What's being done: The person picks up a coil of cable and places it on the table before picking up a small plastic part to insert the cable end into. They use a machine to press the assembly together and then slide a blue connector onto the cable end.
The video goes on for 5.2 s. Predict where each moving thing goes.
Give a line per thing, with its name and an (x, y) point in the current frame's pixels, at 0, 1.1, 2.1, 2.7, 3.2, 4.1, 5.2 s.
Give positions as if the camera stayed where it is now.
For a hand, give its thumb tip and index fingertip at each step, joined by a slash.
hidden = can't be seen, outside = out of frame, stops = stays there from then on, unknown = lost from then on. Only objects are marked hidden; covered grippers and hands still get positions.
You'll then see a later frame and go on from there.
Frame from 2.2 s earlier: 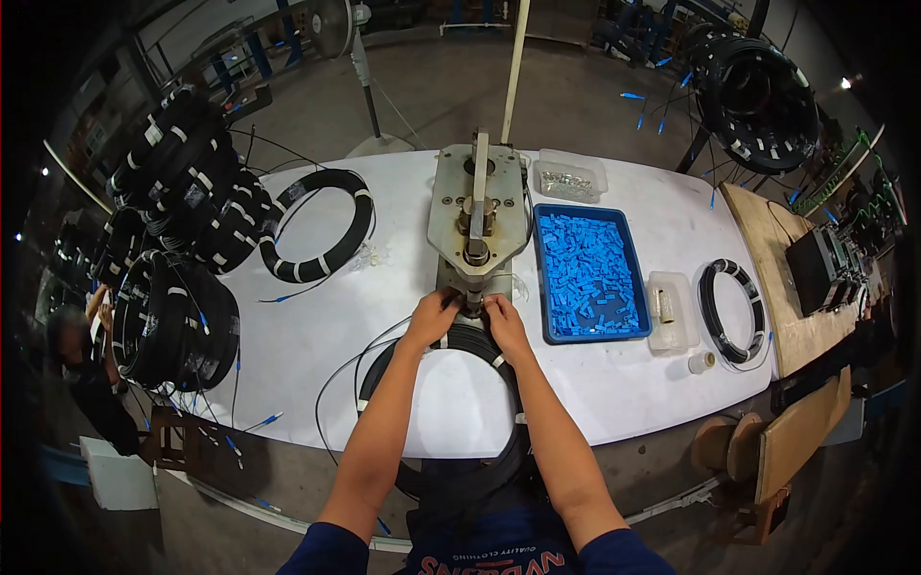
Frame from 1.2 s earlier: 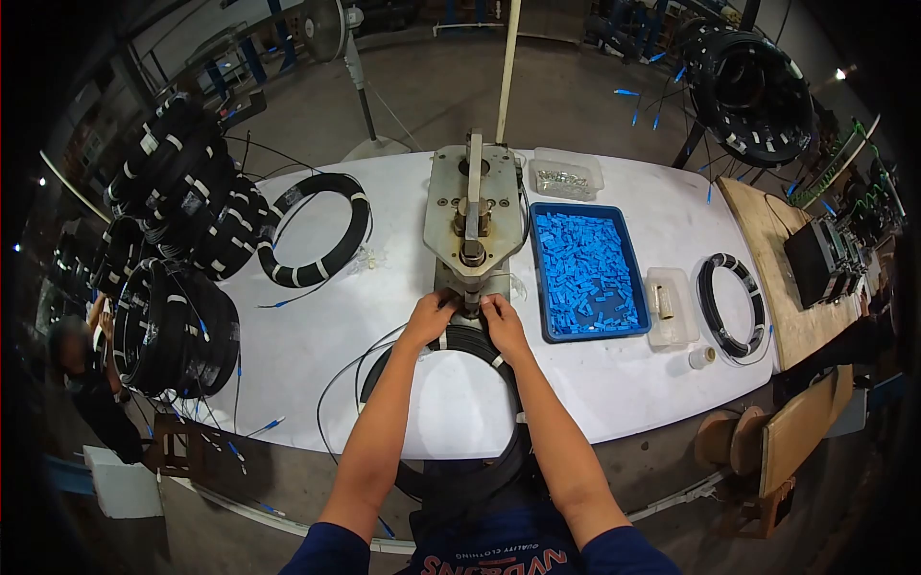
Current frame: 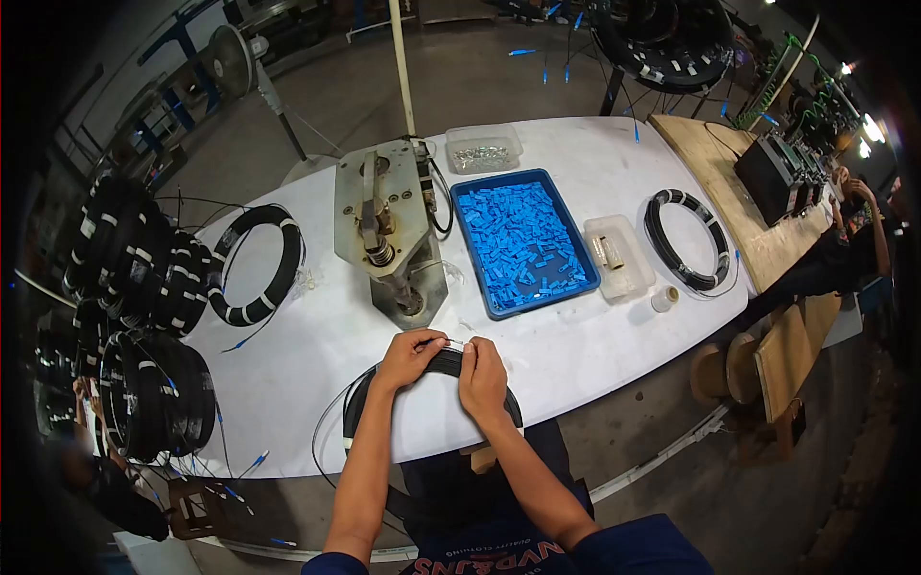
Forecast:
black cable coil with connector end: (432, 424) (474, 359) (481, 353) (484, 345) stops
left hand: (443, 342)/(446, 341) (495, 292)/(497, 288) (488, 289)/(491, 282) (484, 292)/(490, 281) (484, 288)/(486, 276) (478, 285)/(479, 282) (482, 284)/(485, 284)
right hand: (469, 346)/(471, 345) (520, 280)/(520, 272) (503, 290)/(508, 277) (504, 276)/(505, 263) (492, 276)/(498, 268) (487, 278)/(493, 270) (494, 277)/(494, 255)

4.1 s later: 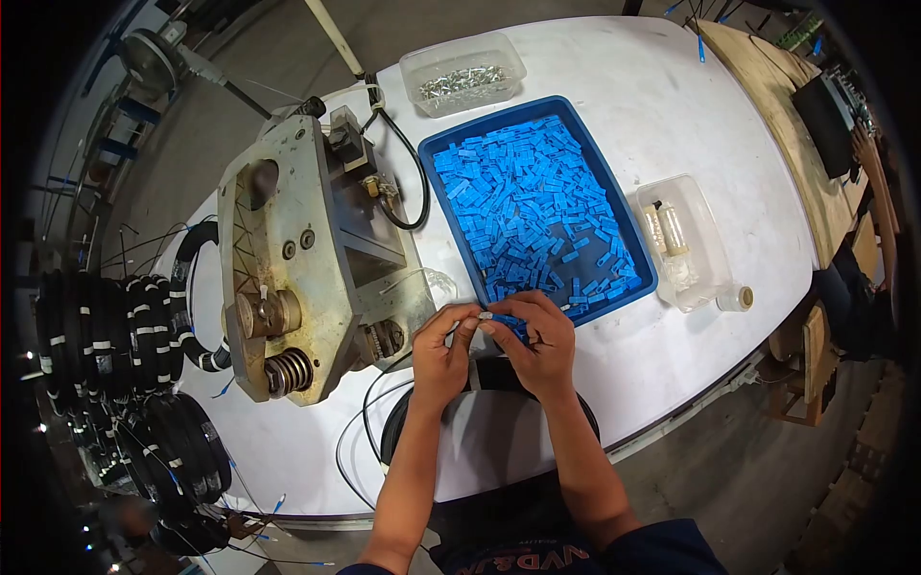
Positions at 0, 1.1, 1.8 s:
right hand: (485, 325)/(494, 308) (496, 319)/(493, 284) (492, 324)/(500, 301)

